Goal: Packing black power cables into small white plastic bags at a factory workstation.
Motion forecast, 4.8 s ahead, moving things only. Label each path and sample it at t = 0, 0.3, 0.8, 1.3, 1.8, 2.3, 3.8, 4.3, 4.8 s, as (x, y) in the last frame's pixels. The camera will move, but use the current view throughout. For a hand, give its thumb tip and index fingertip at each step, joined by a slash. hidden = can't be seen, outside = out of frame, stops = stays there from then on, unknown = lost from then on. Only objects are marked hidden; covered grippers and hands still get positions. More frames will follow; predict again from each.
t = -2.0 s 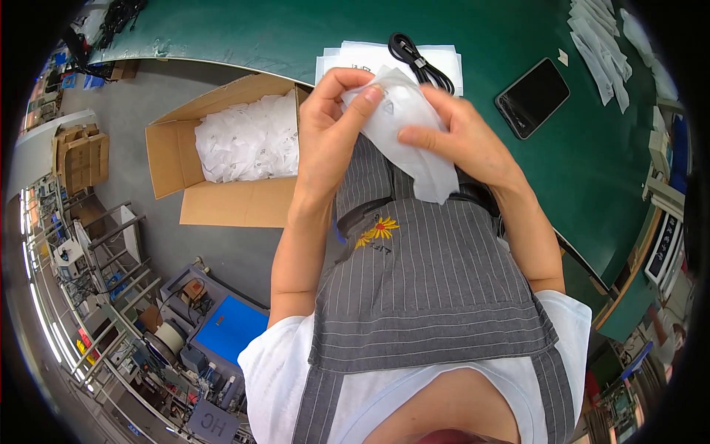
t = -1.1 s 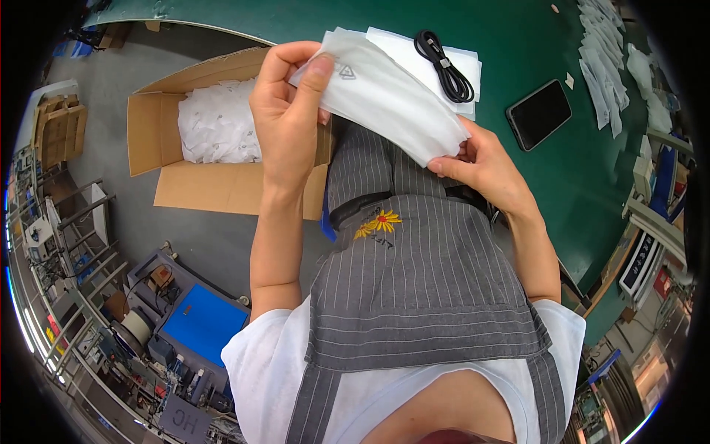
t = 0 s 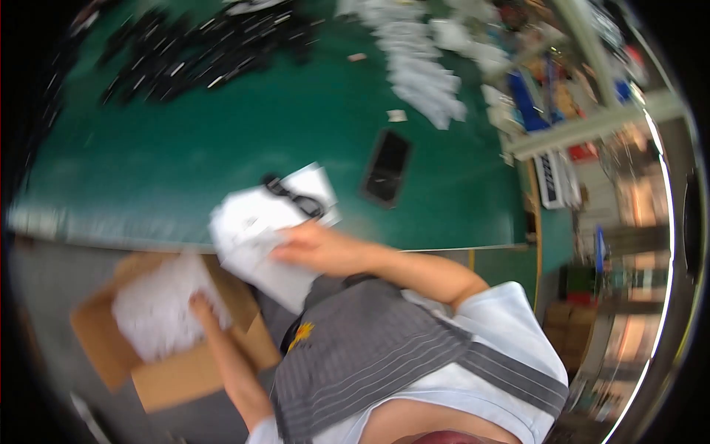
bunch of white plastic bags: (266, 264) (271, 286) (364, 241) (339, 252) (329, 239) (330, 239) (336, 202) (361, 194) (311, 268)
small white plastic bag: hidden (139, 319) (322, 290) (325, 296) (311, 284) (302, 273) (302, 239) (306, 280) hidden
left hand: (189, 317)/(187, 317) (142, 342)/(137, 340) (300, 293)/(283, 239) (301, 272)/(286, 231) (306, 262)/(299, 246) (267, 257)/(263, 254) (290, 285)/(275, 275) (279, 253)/(288, 252) (275, 256)/(286, 243)
right hand: (261, 276)/(259, 276) (270, 277)/(259, 271) (368, 231)/(322, 224) (340, 244)/(319, 238) (338, 225)/(313, 220) (343, 228)/(321, 216) (357, 175)/(337, 167) (365, 184)/(345, 177) (308, 258)/(297, 255)

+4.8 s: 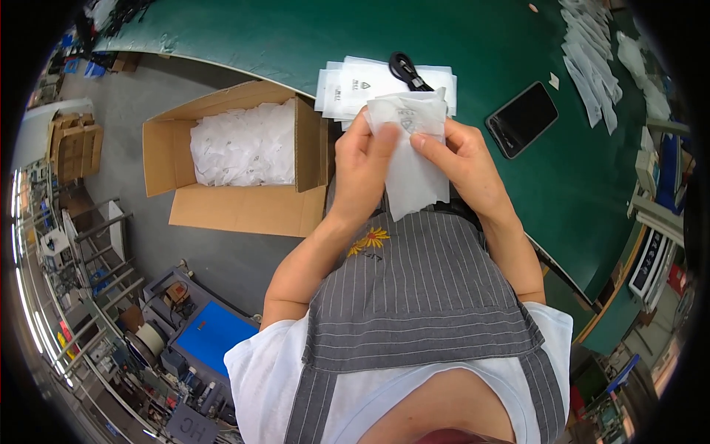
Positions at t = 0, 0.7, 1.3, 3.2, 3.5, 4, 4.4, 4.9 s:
bunch of white plastic bags: (413, 150) (421, 119) (424, 119) (429, 114) (397, 171) (392, 175) (407, 178) (394, 133)
small white plastic bag: hidden hidden hidden (380, 142) (375, 138) (382, 143) (383, 142) (415, 185)
left hand: (387, 112)/(405, 111) (273, 107)/(278, 101) (268, 150)/(264, 148) (364, 101)/(372, 106) (343, 90)/(365, 92) (363, 93)/(364, 85) (364, 77)/(367, 80) (392, 99)/(389, 88)
right hand: (417, 140)/(408, 135) (410, 122)/(411, 104) (413, 122)/(412, 110) (442, 115)/(421, 103) (412, 165)/(399, 148) (413, 176)/(406, 167) (422, 185)/(413, 176) (420, 138)/(410, 120)

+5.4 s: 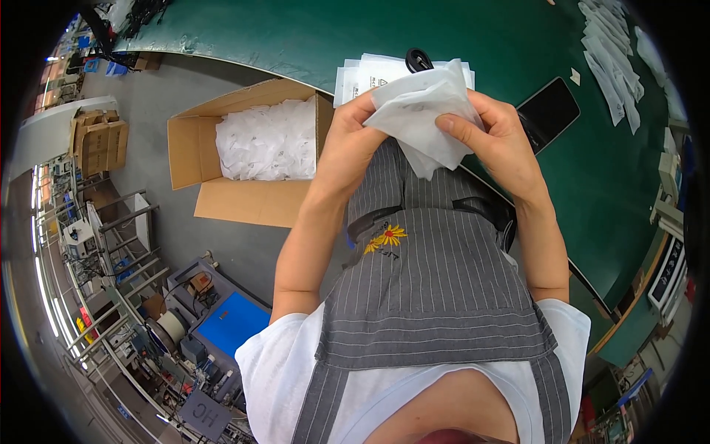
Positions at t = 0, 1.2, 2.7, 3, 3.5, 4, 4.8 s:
bunch of white plastic bags: (422, 113) (394, 131) (405, 84) stops
coiled black power cable: (419, 62) (419, 62) (413, 88) (405, 81) stops
small white plastic bag: hidden hidden hidden hidden (272, 110) (373, 102) (403, 167)
left hand: (407, 108)/(411, 93) (323, 105)/(317, 97) (294, 87)/(290, 87) (324, 131)/(318, 125) (273, 147)/(268, 142) (305, 129)/(299, 121) (406, 135)/(386, 100)
right hand: (442, 120)/(435, 110) (479, 124)/(460, 90) (440, 93)/(443, 78) (463, 83)/(463, 63) (365, 128)/(361, 87) (426, 90)/(423, 87) (426, 109)/(424, 121)

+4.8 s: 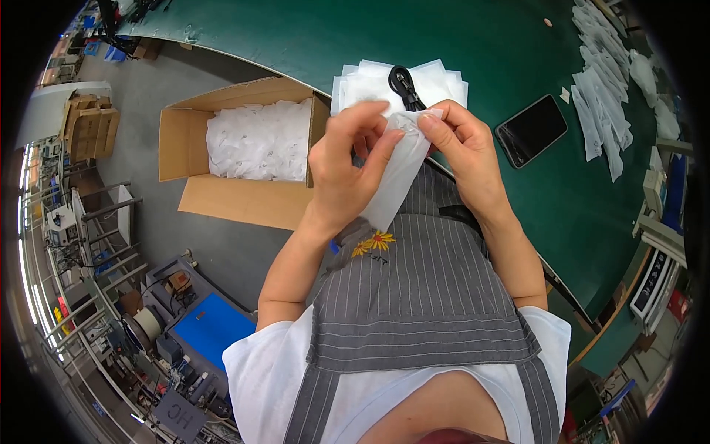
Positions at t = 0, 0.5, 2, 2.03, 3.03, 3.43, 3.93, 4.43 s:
small white plastic bag: (397, 169) (410, 169) (383, 129) (377, 128) (420, 144) (353, 131) (434, 152) (453, 157)
small white plastic bag: hidden hidden hidden hidden hidden (312, 120) (395, 106) (426, 159)
left hand: (401, 138)/(386, 102) (405, 135)/(402, 125) (339, 114)/(344, 117) (334, 114)/(340, 118) (290, 132)/(292, 131) (323, 151)/(317, 150) (416, 173)/(413, 164) (422, 179)/(419, 173)
right hand: (423, 114)/(419, 126) (428, 116)/(427, 125) (472, 145)/(470, 141) (479, 131)/(473, 126) (411, 141)/(416, 140) (357, 132)/(346, 112) (434, 135)/(428, 118) (449, 139)/(434, 126)

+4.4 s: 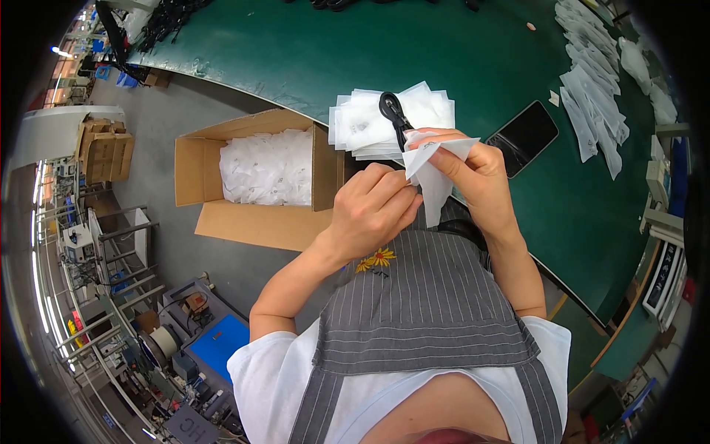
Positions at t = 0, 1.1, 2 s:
small white plastic bag: (434, 174) (450, 162) (446, 162)
small white plastic bag: (410, 178) (406, 145) (400, 192)
left hand: (411, 196)/(406, 191) (385, 139)/(383, 133) (378, 118)/(389, 116)
right hand: (429, 158)/(415, 147) (448, 152)/(439, 140) (438, 149)/(431, 142)

